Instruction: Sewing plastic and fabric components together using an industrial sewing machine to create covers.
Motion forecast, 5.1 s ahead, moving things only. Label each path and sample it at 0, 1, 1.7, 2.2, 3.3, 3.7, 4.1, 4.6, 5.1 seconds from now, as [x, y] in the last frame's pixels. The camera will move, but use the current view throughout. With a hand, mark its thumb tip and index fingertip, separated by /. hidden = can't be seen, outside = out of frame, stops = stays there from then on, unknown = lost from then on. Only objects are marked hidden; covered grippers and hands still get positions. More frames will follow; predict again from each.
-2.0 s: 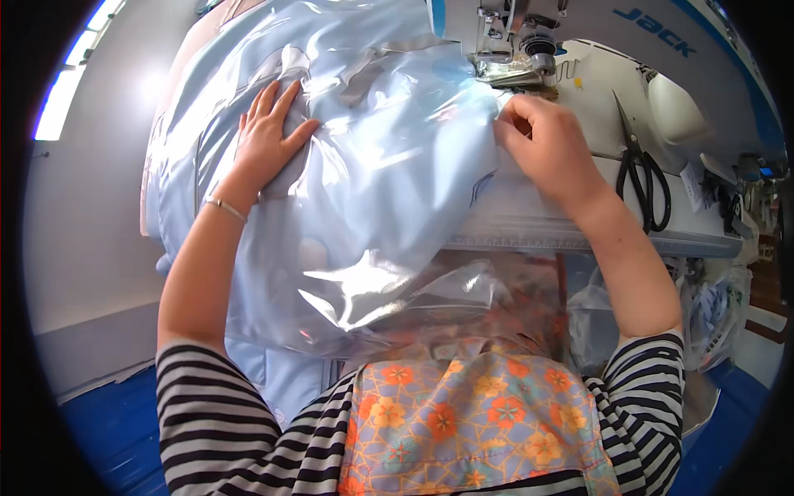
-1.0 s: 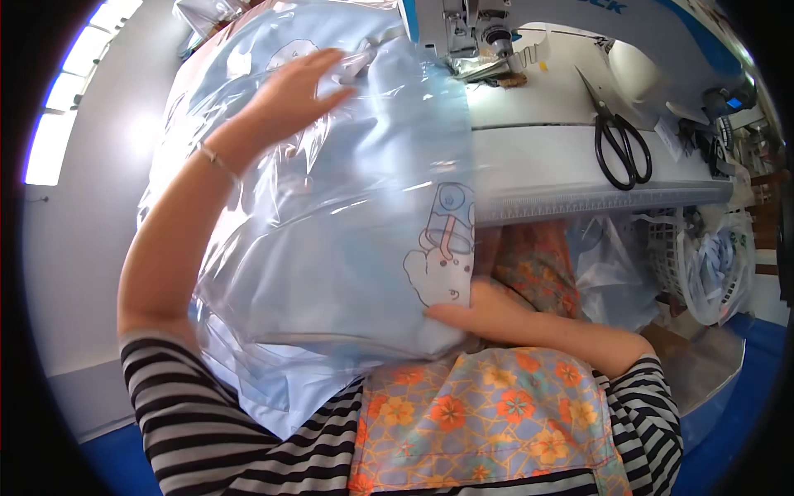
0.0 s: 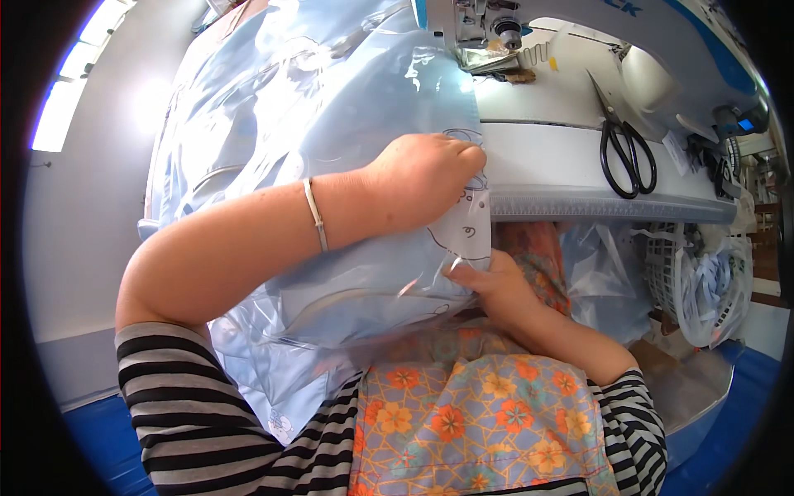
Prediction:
light blue fabric cover with clear plastic panel: [335, 161] [331, 183] [334, 151] [345, 131] [347, 161] [349, 165] [358, 158] [351, 168] [348, 240]
left hand: [454, 182]/[462, 170] [448, 224]/[452, 178] [485, 197]/[467, 140] [479, 171]/[466, 120] [425, 130]/[458, 93] [434, 121]/[450, 94] [434, 122]/[465, 89] [443, 138]/[464, 92] [493, 167]/[453, 146]
right hand: [445, 270]/[435, 261] [432, 272]/[418, 249] [448, 254]/[433, 239] [427, 289]/[412, 261] [455, 253]/[438, 237] [468, 245]/[451, 226] [476, 227]/[460, 204] [482, 226]/[466, 201] [443, 254]/[427, 234]

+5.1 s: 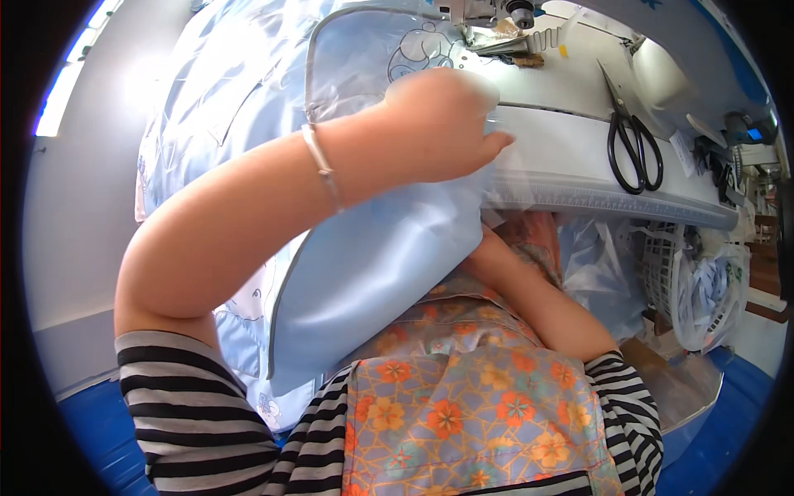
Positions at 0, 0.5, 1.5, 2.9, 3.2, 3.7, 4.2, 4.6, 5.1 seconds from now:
light blue fabric cover with clear plastic panel: [335, 223] [321, 253] [441, 159] [489, 205] stops
pale blue fabric strap: hidden hidden hidden [725, 269] [682, 235] [722, 222] [610, 182] [449, 152] [510, 225]
left hand: [494, 152]/[453, 128] [463, 153]/[465, 89] [444, 117]/[455, 77] [423, 114]/[446, 94] [429, 132]/[452, 113] [640, 220]/[693, 165] [583, 159]/[579, 165] [489, 86]/[507, 86] [467, 222]/[486, 213]
right hand: [437, 241]/[420, 218] [482, 230]/[460, 216] [463, 225]/[456, 208] [749, 308]/[756, 304] [683, 248]/[683, 235] [730, 215]/[724, 208] [655, 168]/[643, 172] [524, 69]/[506, 60] [539, 39]/[522, 23]

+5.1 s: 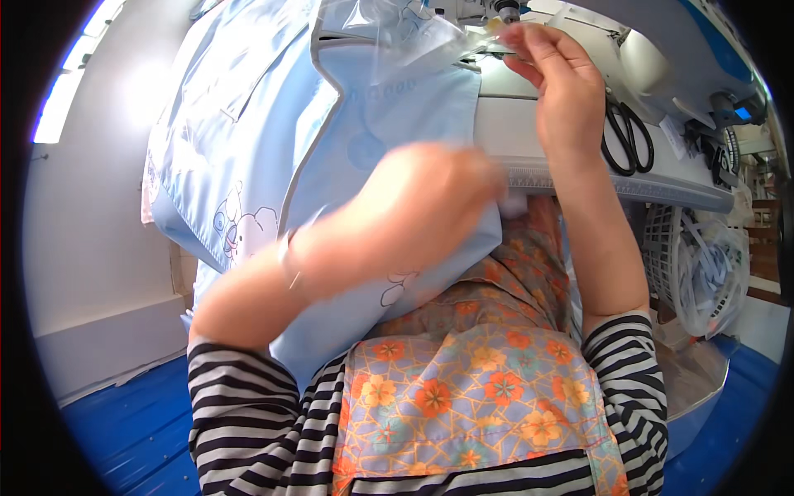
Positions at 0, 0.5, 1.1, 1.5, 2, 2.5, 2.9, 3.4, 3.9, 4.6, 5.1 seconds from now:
light blue fabric cover with clear plastic panel: [323, 155] [352, 172] [370, 177] [313, 115] [322, 120] [327, 127] [326, 129] [313, 114] [304, 114] [365, 85] [337, 115]
pale blue fabric strap: [509, 201] [404, 134] [393, 168] [382, 187] [400, 177] [413, 181] [418, 180] [410, 170] [401, 160] [401, 125] [388, 194]
left hand: [469, 199]/[486, 191] [459, 61]/[457, 63] [447, 71]/[444, 73] [452, 74]/[452, 70] [454, 69]/[450, 63] [461, 66]/[452, 68] [457, 68]/[452, 69] [478, 80]/[497, 61] [399, 92]/[407, 84] [380, 135]/[377, 119] [455, 85]/[462, 68]
right hand: [528, 34]/[513, 20] [466, 145]/[453, 119] [540, 103]/[549, 75] [423, 148]/[411, 128] [497, 104]/[488, 89] [489, 85]/[481, 72] [480, 98]/[480, 88] [480, 104]/[466, 90] [484, 99]/[475, 89] [484, 101]/[476, 90] [499, 126]/[491, 105]

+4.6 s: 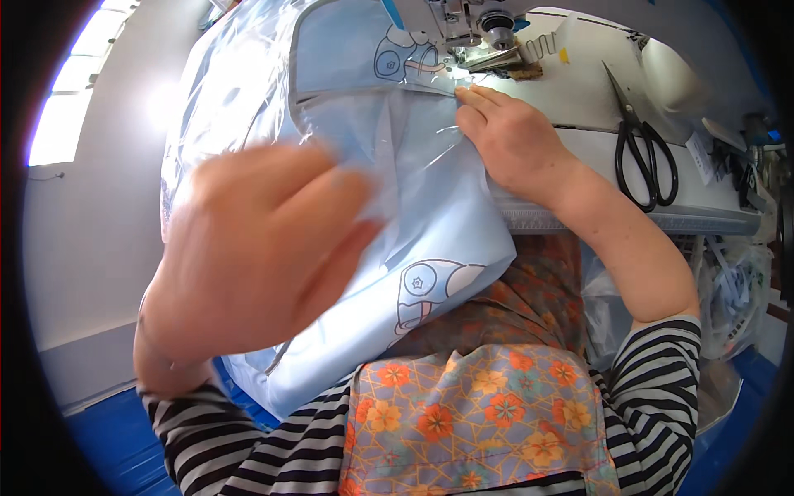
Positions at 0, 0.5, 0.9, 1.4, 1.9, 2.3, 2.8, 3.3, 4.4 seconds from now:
light blue fabric cover with clear plastic panel: [341, 130] [316, 170] [308, 172] [313, 171] [310, 172] [306, 174] [307, 174] [305, 176] [309, 181]
black-handled scissors: [635, 134] [635, 134] [635, 134] [635, 134] [635, 134] [633, 136] [511, 169] [487, 165] [471, 158]
pale blue fabric strap: [387, 167] [380, 244] [392, 227] [379, 247] [382, 233] [390, 231] [413, 213] [421, 211] [428, 204]
left hand: [341, 228]/[336, 211] [443, 115]/[449, 93] [435, 90]/[436, 86] [440, 128]/[450, 95] [440, 99]/[442, 98] [436, 93]/[435, 83] [441, 76]/[440, 75] [445, 71]/[438, 69] [445, 69]/[444, 68]
right hand: [477, 130]/[468, 117] [495, 158]/[484, 136] [486, 174]/[474, 149] [482, 179]/[460, 161] [482, 175]/[462, 157] [656, 171]/[660, 140] [502, 145]/[509, 177] [453, 142]/[480, 156] [438, 130]/[470, 158]

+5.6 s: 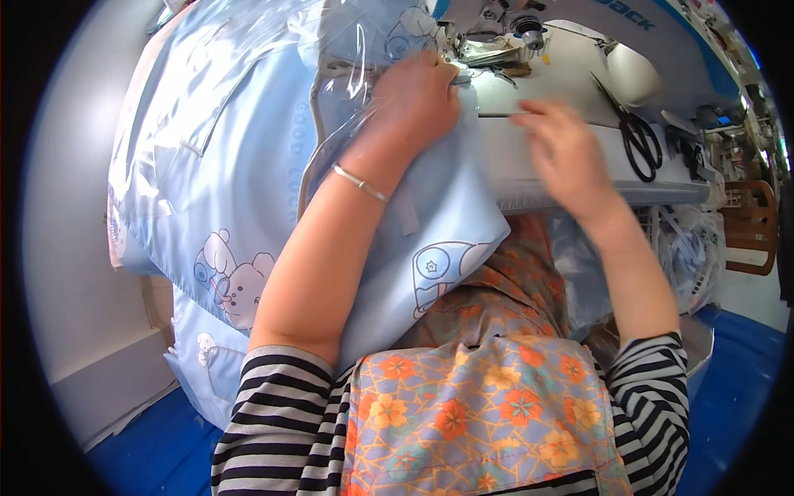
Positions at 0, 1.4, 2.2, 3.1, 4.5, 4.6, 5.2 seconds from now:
light blue fabric cover with clear plastic panel: [292, 167] [299, 184] [293, 190] [310, 163] [300, 166] [300, 164] [309, 147]
pale blue fabric strap: [407, 213] [412, 208] [394, 220] [398, 208] stops
left hand: [448, 87]/[451, 73] [441, 83]/[441, 79] [442, 110]/[461, 85] [449, 93]/[458, 71] [445, 87]/[457, 71] [448, 89]/[458, 74] [457, 106]/[462, 79]
right hand: [553, 135]/[537, 109] [468, 67]/[472, 81] [502, 142]/[480, 119] [504, 85]/[485, 70] [510, 71]/[497, 58] [517, 53]/[511, 46] [532, 56]/[527, 50]

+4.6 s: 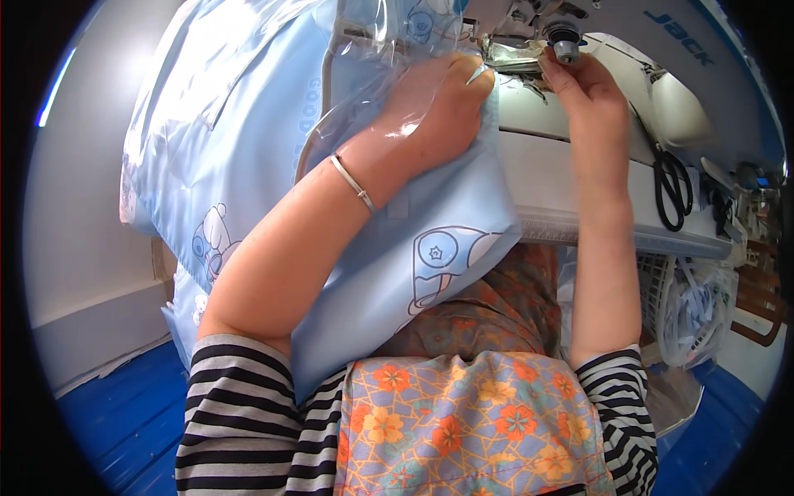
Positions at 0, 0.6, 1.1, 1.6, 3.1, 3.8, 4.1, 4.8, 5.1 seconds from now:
light blue fabric cover with clear plastic panel: [304, 155] [313, 140] [309, 149] [312, 123] [328, 191] [342, 266] [342, 264] [358, 196] [358, 196]
left hand: [470, 94]/[485, 79] [476, 115]/[487, 86] [474, 132]/[489, 106] [478, 113]/[484, 97] [330, 3]/outside [569, 168]/[522, 128] [545, 248]/[519, 215] [432, 59]/[428, 54] [444, 71]/[446, 68]
right hand: [552, 66]/[547, 57] [569, 72]/[564, 63] [505, 179]/[488, 157] [513, 141]/[498, 124] [459, 247]/[439, 225] [436, 175]/[410, 145] [445, 209]/[412, 213] [555, 151]/[521, 113] [516, 127]/[496, 94]

